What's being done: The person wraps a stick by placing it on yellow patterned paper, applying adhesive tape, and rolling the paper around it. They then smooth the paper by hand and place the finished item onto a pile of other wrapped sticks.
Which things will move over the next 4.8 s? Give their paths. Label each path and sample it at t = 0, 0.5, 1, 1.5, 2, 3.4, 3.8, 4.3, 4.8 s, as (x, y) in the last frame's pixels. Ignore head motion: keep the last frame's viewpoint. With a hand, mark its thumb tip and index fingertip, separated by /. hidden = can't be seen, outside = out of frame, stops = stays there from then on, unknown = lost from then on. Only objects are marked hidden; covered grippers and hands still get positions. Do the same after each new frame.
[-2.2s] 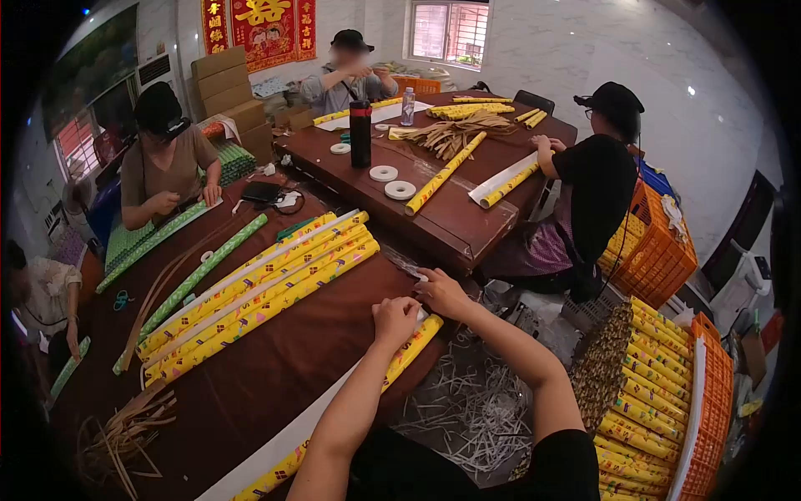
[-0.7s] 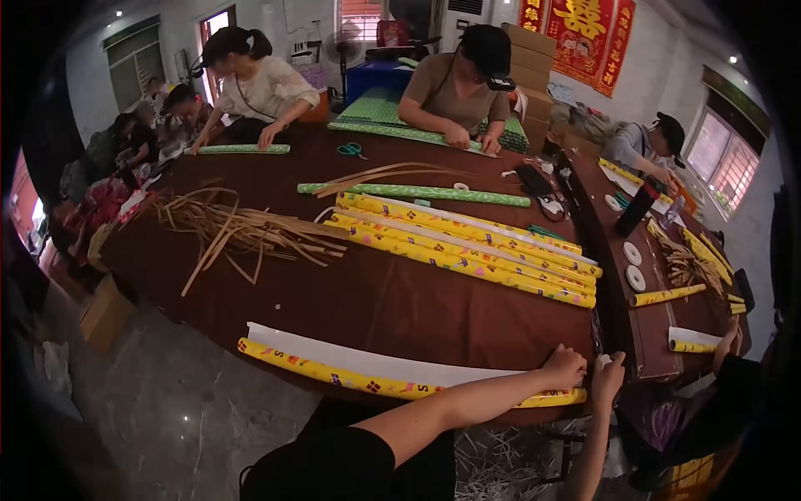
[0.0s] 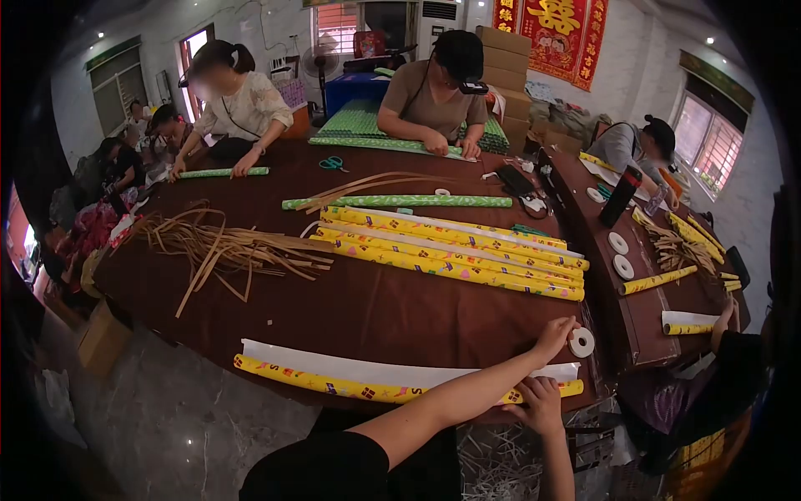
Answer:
yellow patterned paper sheet: (398, 383) (390, 384) (377, 383) (359, 384) (393, 387) (399, 385) stops
white tape backing strip: hidden hidden hidden hidden hidden hidden (250, 349) (245, 333) (247, 334)
left hand: (573, 316)/(577, 329) (480, 398)/(477, 391) (334, 373)/(326, 377) (332, 377)/(323, 379) (328, 378)/(320, 370) (246, 349)/(235, 331) (245, 350)/(233, 330) (236, 342)/(231, 329) (238, 340)/(232, 324)
right hand: (503, 408)/(517, 385) (505, 405)/(516, 385) (504, 405)/(515, 385) (287, 340)/(291, 333) (252, 346)/(252, 342) (248, 347)/(251, 342) (244, 342)/(248, 341) (247, 334)/(250, 334) (247, 333)/(250, 333)

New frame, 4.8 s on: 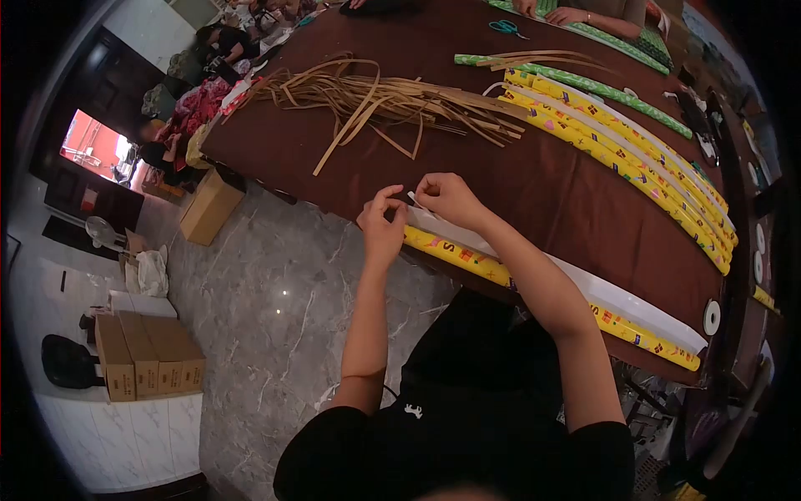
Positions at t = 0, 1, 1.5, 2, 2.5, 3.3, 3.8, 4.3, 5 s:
yellow patterned paper sheet: (581, 296) (553, 285) (576, 296) (595, 304) (556, 288) stops
white tape backing strip: (416, 199) (477, 189) (696, 205) hidden hidden hidden hidden hidden hidden
thin flat brown stick: hidden hidden hidden hidden hidden (423, 108) (538, 88) (711, 154) (530, 317)
left hand: (402, 206)/(398, 186) (523, 286)/(524, 273) (538, 299)/(544, 281) stops
right hand: (417, 198)/(419, 199) (466, 146)/(465, 154) unknown

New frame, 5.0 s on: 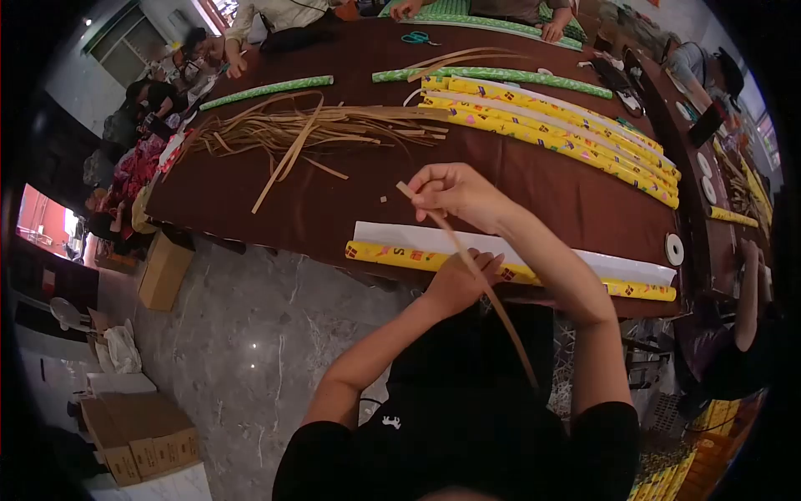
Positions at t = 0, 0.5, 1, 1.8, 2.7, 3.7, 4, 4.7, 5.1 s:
yellow patterned paper sheet: (511, 266) (506, 264) (515, 267) (494, 269) (493, 270) (500, 266) (501, 267) (499, 266) (516, 268)
thin flat brown stick: (491, 293) (494, 261) (485, 290) (473, 285) (474, 285) (473, 290) (468, 293) (506, 274) (520, 249)
left hand: (494, 279)/(498, 256) (445, 272)/(454, 259) (398, 223)/(397, 211) (350, 227)/(348, 226) (353, 226)/(348, 225) (408, 249)/(402, 238) stops
right hand: (415, 199)/(413, 197) (429, 187)/(432, 189) (408, 232)/(410, 224) (408, 237)/(410, 234) (407, 234)/(409, 230) (408, 236)/(408, 231) (415, 237)/(416, 222) (487, 247)/(493, 236) (547, 256)/(558, 245)

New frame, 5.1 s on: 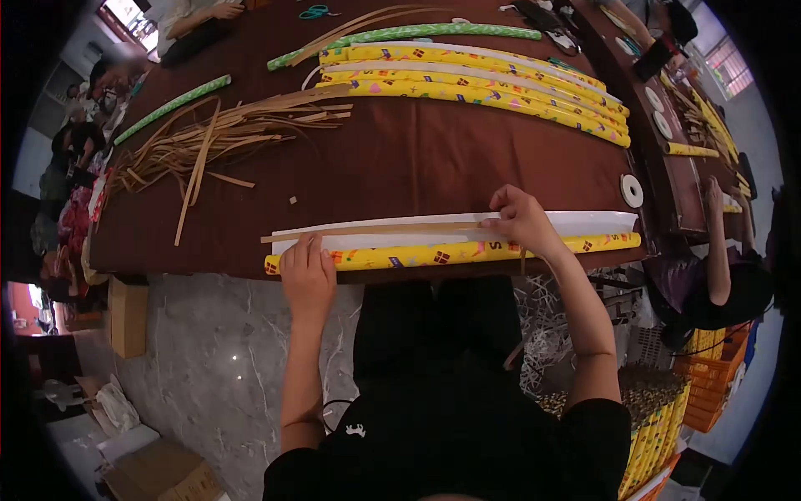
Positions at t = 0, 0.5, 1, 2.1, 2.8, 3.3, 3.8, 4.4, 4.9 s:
yellow patterned paper sheet: (451, 245) (454, 245) (456, 244) (524, 240) (525, 242) (524, 243) (518, 244) (481, 242) (449, 243)
thin flat brown stick: (451, 225) (447, 223) (446, 225) (477, 227) (470, 217) (467, 218) (451, 220) stops
left hand: (322, 252)/(320, 236) (324, 251)/(319, 238) (381, 254)/(369, 237) (469, 247)/(459, 224) (470, 248)/(460, 225) (468, 250)/(459, 225) (473, 248)/(461, 225) (476, 249)/(460, 228) (474, 251)/(456, 235)
right hand: (485, 225)/(496, 211) (480, 223)/(495, 205) (483, 220)/(496, 204) (650, 239)/(649, 240) (626, 217)/(627, 219) (623, 218)/(631, 217) (650, 223)/(655, 217) (625, 226)/(626, 221) (395, 212)/(384, 194)

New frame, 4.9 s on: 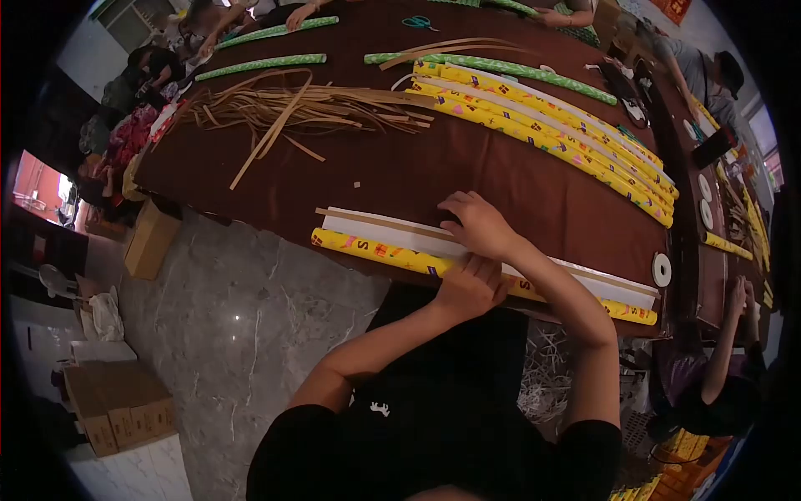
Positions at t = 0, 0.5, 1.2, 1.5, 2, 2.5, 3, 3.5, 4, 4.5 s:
yellow patterned paper sheet: (486, 266) (480, 264) (479, 265) (479, 264) (480, 264) (480, 263) (480, 264) (479, 263) (477, 262) (511, 276)
thin flat brown stick: (482, 245) (484, 245) (489, 246) (489, 245) (489, 245) (486, 245) (482, 246) (480, 244) (474, 243) (508, 252)
right hand: (447, 223)/(443, 205) (432, 234)/(428, 224) (433, 232)/(427, 228) (437, 225)/(424, 219) (434, 230)/(416, 225) (443, 222)/(423, 215) (448, 226)/(425, 220) (452, 229)/(432, 224) (458, 228)/(438, 221) (488, 235)/(486, 228)

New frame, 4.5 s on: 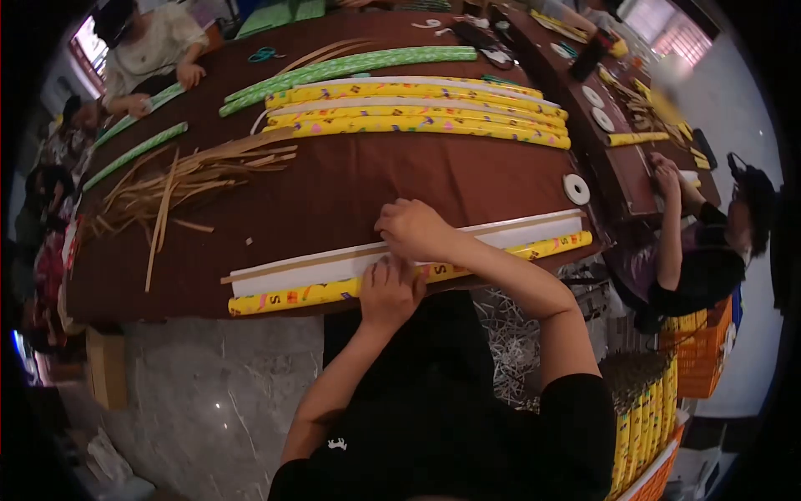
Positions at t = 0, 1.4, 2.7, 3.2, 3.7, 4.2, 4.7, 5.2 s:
yellow patterned paper sheet: (423, 264) (438, 274) (494, 264) (477, 262) (490, 263) stops
left hand: (422, 271)/(404, 258) (409, 282)/(437, 248) (386, 283)/(410, 259) unknown
right hand: (384, 236)/(380, 230) (453, 289)/(437, 271) (585, 250)/(592, 250) (584, 251)/(586, 249) (585, 252)/(585, 249) (584, 256)/(583, 255) stops

